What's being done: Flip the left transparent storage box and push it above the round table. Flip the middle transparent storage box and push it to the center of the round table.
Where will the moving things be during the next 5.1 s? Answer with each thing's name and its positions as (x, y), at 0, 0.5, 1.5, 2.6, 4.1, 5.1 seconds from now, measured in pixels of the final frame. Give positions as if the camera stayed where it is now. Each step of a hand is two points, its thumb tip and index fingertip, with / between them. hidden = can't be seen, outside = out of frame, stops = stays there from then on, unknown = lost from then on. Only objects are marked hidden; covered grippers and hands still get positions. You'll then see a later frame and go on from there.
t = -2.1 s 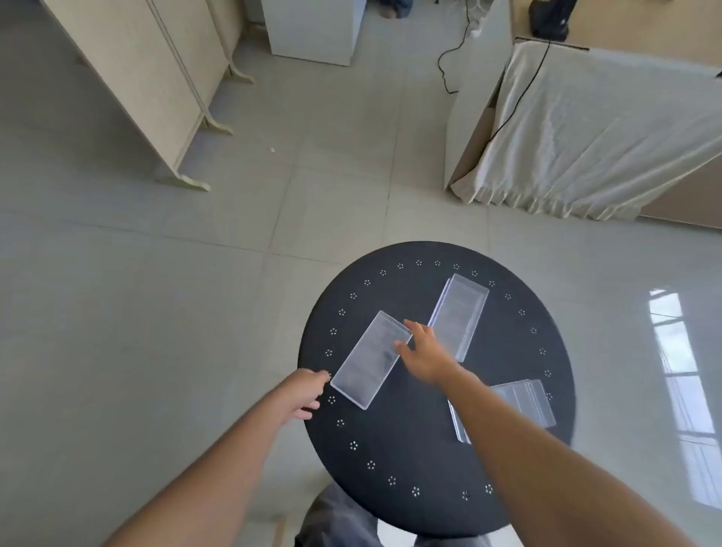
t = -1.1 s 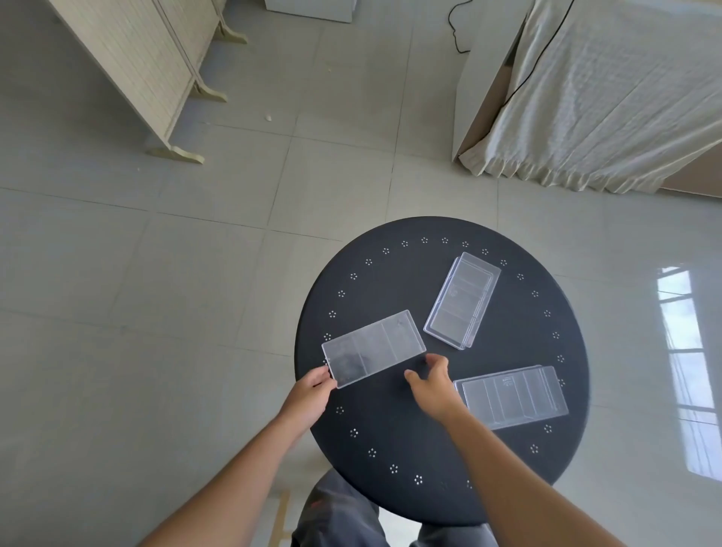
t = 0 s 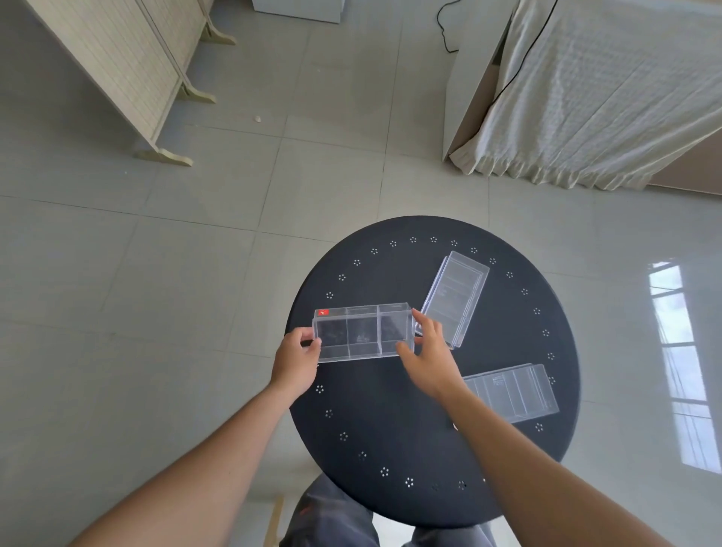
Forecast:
transparent storage box: (363, 332) (363, 322) (390, 255) (396, 257) stops
transparent storage box: (455, 299) (455, 299) (455, 299) (444, 315) (391, 345) (392, 345)
left hand: (316, 340)/(316, 334) (315, 337)/(324, 315) (374, 284)/(374, 254) (366, 307)/(367, 292) (343, 348)/(352, 359) (453, 420)/(443, 409)
right hand: (401, 342)/(413, 312) (384, 346)/(391, 317) (413, 279)/(415, 256) (473, 304)/(478, 283) (429, 348)/(444, 325) (548, 412)/(556, 401)

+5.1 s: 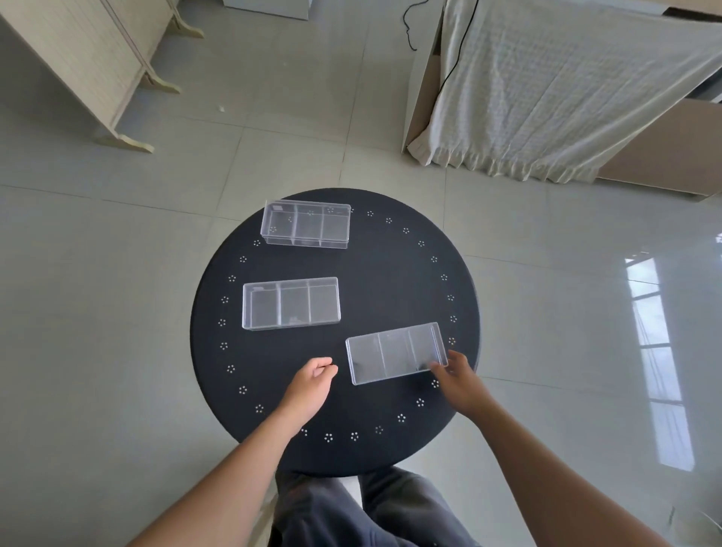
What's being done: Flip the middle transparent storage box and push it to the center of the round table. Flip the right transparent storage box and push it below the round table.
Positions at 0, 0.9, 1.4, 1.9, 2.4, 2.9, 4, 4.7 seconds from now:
transparent storage box: (291, 303) (291, 303) (291, 303) (291, 303) (291, 303) (290, 288) (301, 256) (301, 258)
left hand: (335, 368)/(334, 361) (362, 375)/(355, 351) (355, 365)/(357, 362) (341, 364)/(343, 355) (267, 327)/(270, 309) (259, 321)/(265, 286) (272, 285)/(280, 255) (309, 325)/(327, 308)
right hand: (431, 363)/(447, 357) (463, 346)/(464, 334) (437, 349)/(441, 325) (425, 353)/(435, 325) (356, 334)/(362, 307) (313, 318)/(320, 290) (315, 284)/(329, 257) (377, 326)/(387, 301)

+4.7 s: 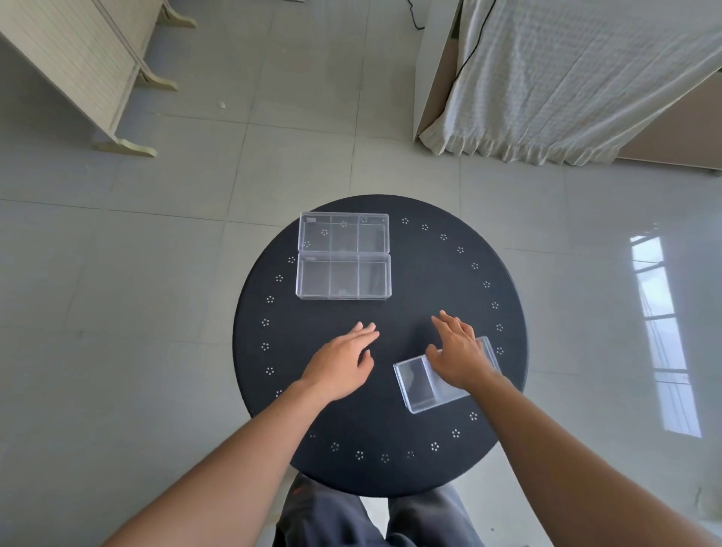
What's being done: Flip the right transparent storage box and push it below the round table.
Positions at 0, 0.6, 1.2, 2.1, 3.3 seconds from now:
transparent storage box: (447, 374) (437, 370) (373, 351) (342, 322) (341, 317)
left hand: (364, 351)/(378, 330) (389, 393)/(401, 371) (326, 380)/(341, 344) (302, 355)/(310, 318) (299, 235)/(296, 242)
right hand: (431, 346)/(436, 317) (469, 389)/(471, 352) (410, 376)/(405, 343) (372, 349)/(371, 317) (357, 248)/(388, 247)

